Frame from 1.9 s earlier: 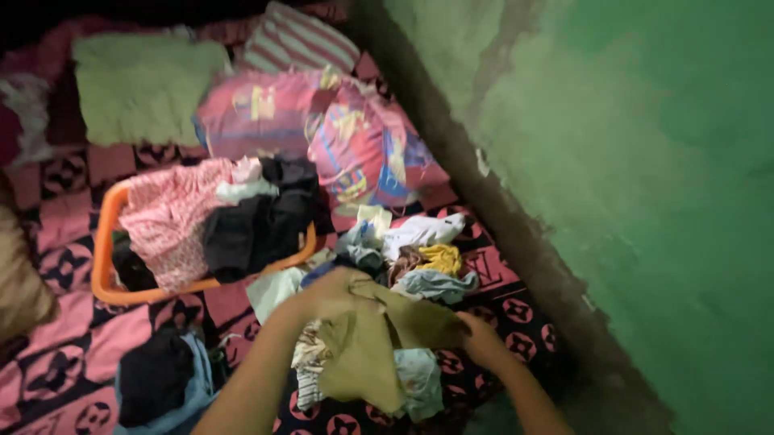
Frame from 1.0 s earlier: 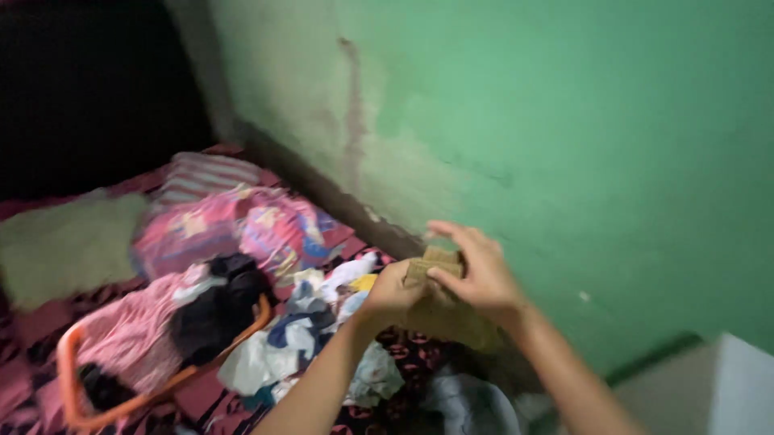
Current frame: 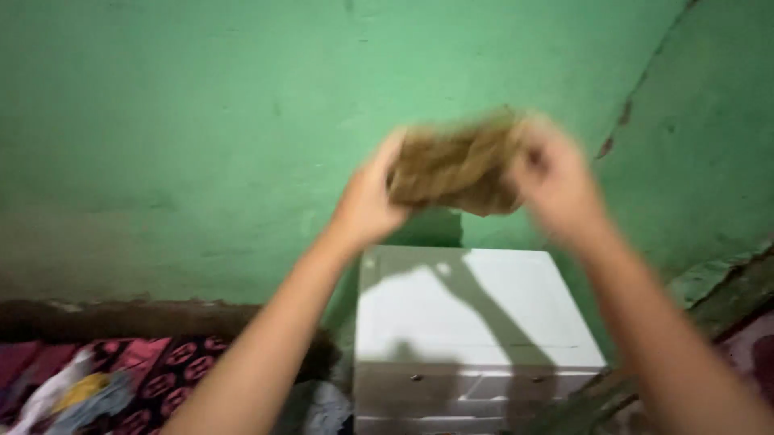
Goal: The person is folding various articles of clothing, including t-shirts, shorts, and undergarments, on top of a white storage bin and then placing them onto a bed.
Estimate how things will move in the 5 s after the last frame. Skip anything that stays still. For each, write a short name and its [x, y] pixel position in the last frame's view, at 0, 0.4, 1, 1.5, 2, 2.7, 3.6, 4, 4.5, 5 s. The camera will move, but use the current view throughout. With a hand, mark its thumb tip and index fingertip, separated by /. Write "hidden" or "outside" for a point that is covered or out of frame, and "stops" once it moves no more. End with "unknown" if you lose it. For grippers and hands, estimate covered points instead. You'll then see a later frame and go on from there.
tan drawstring shorts: [460, 167] [472, 304] [483, 289] [483, 290] [492, 291] [485, 303] [478, 272] [473, 286] [477, 276] [470, 276]
left hand: [421, 198]/[419, 136] [425, 363]/[427, 350] [467, 309]/[459, 279] [452, 304]/[437, 286] [450, 295]/[440, 297] [472, 291]/[444, 284] [472, 310]/[475, 294] [475, 347]/[471, 322] [461, 302]/[456, 276] [460, 328]/[459, 292]
right hand: [502, 165]/[495, 139] [496, 361]/[484, 352] [470, 328]/[476, 285] [476, 339]/[476, 292] [493, 334]/[489, 295] [496, 290]/[500, 278] [519, 316]/[513, 305] [505, 328]/[493, 318] [485, 329]/[480, 288] [485, 331]/[479, 291]

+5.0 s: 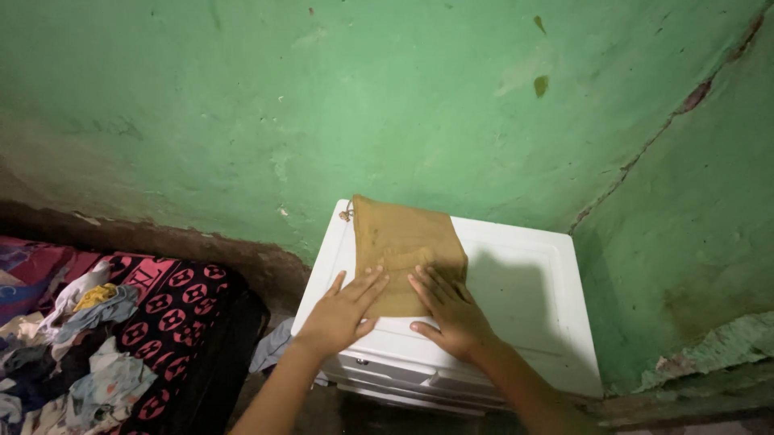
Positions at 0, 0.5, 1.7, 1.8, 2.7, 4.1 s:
tan drawstring shorts: [408, 256] [384, 257] [372, 247] [375, 244] [427, 268] [508, 247]
left hand: [376, 322]/[385, 277] [349, 313]/[363, 300] [351, 243]/[327, 207] [359, 238]/[355, 205] [417, 264]/[431, 229] [390, 224]/[374, 180]
right hand: [412, 329]/[415, 277] [427, 322]/[415, 280] [417, 244]/[430, 249] [414, 241]/[431, 225] [439, 260]/[454, 264] [389, 226]/[393, 187]

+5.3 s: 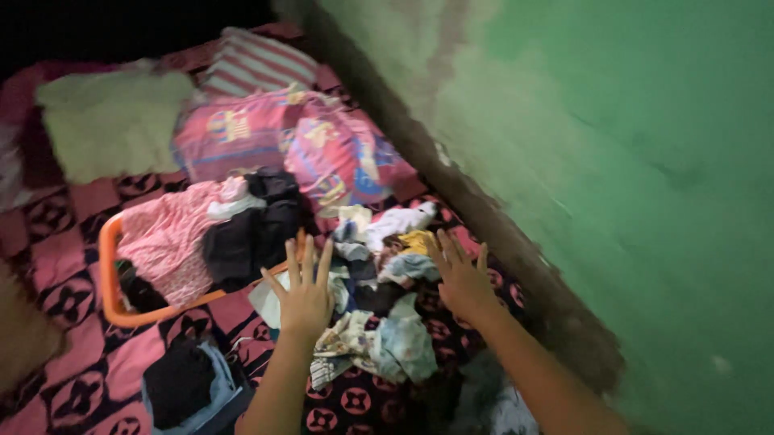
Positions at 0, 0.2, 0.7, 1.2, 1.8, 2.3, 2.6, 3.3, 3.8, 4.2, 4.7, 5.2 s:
black shorts with white trim: [377, 297] [377, 297] [377, 297] [376, 287] [380, 231] [356, 226] [468, 249] outside hidden outside outside hidden
left hand: [326, 287]/[325, 240] [324, 305]/[312, 256] [339, 306]/[322, 267] [323, 307]/[310, 264] [359, 238]/[354, 216] [282, 202]/[296, 217] [439, 264]/[395, 190] outside outside outside outside unknown
right hand: [444, 280]/[429, 237] [423, 271]/[400, 240] [406, 306]/[400, 304] [392, 283]/[392, 282] [391, 197]/[387, 190] [428, 209]/[433, 196] [466, 211]/[470, 210] outside unknown

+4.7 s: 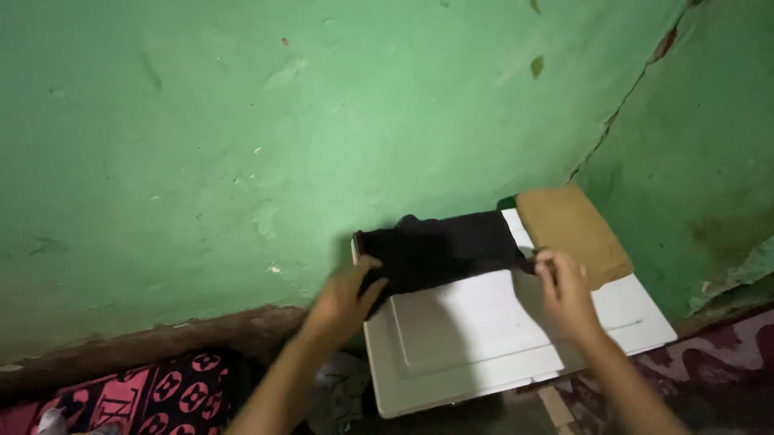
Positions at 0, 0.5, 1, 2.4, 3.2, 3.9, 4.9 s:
black shorts with white trim: [441, 251] [501, 205] [450, 249] [459, 300] [478, 285] [469, 294] [451, 308]
left hand: [377, 277]/[377, 263] [339, 170]/[352, 165] [337, 215]/[330, 229] [366, 368]/[369, 360] [384, 253]/[374, 238] [362, 255]/[361, 251] [367, 297]/[361, 288]
right hand: [542, 272]/[543, 263] [631, 153]/[628, 135] [526, 129]/[523, 143] [582, 333]/[573, 328] [541, 240]/[535, 219] [554, 244]/[559, 236] [527, 280]/[541, 250]

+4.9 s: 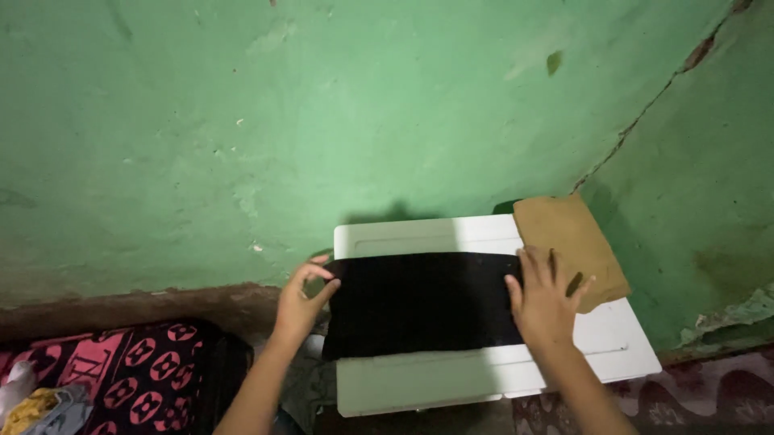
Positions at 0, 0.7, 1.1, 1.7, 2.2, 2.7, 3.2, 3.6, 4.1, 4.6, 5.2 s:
black shorts with white trim: [423, 302] [400, 301] [380, 304] [435, 298] [449, 300] [432, 294] [451, 305] [524, 225] [577, 230] [588, 241] [570, 228]
left hand: [337, 282]/[332, 272] [302, 282]/[294, 287] [285, 281]/[279, 288] [338, 270]/[334, 276] [384, 258]/[384, 248] [389, 270]/[381, 247] [459, 269]/[460, 243] [504, 201]/[505, 193] [554, 265]/[565, 255] [564, 267]/[583, 256] [563, 234]/[556, 187]
right hand: [507, 281]/[526, 251] [496, 290]/[519, 270] [465, 281]/[499, 292] [527, 258]/[538, 263] [484, 256]/[500, 245] [475, 281]/[506, 287] [494, 296]/[505, 303] [573, 217]/[565, 200] [636, 273]/[616, 249] [646, 282]/[625, 260] [556, 214]/[575, 181]

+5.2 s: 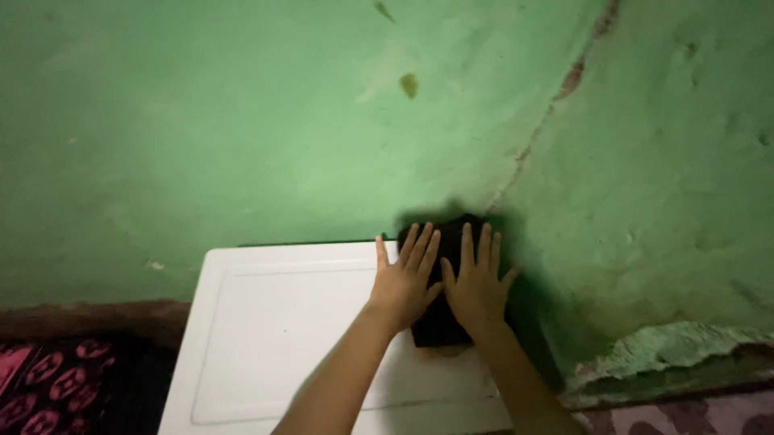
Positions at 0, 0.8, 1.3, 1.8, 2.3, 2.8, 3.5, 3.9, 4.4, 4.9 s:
left hand: [441, 286]/[436, 234] outside outside outside outside outside outside outside outside outside
right hand: [441, 262]/[465, 226] [97, 318]/[47, 260] outside outside outside outside outside outside outside outside

